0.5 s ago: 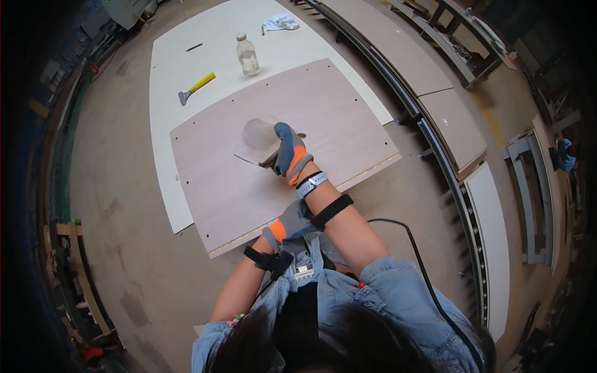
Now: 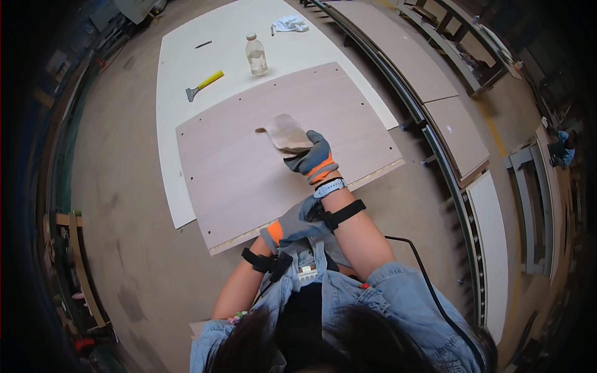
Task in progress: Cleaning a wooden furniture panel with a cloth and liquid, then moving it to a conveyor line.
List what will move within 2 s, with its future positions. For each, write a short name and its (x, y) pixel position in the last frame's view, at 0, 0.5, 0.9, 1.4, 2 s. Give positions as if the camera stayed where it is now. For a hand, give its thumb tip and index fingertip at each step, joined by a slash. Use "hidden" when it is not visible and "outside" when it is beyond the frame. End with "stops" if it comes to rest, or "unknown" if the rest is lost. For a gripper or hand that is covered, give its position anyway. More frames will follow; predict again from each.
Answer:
stained beige cloth: (287, 135) (297, 134) (251, 161) (268, 135) (321, 164)
left hand: (329, 230)/(332, 200) (328, 228)/(331, 209) (330, 214)/(338, 201) (328, 221)/(336, 209) (290, 211)/(293, 209)
right hand: (307, 131)/(290, 128) (317, 128)/(301, 125) (268, 167)/(268, 163) (280, 156)/(285, 144) (324, 144)/(328, 152)

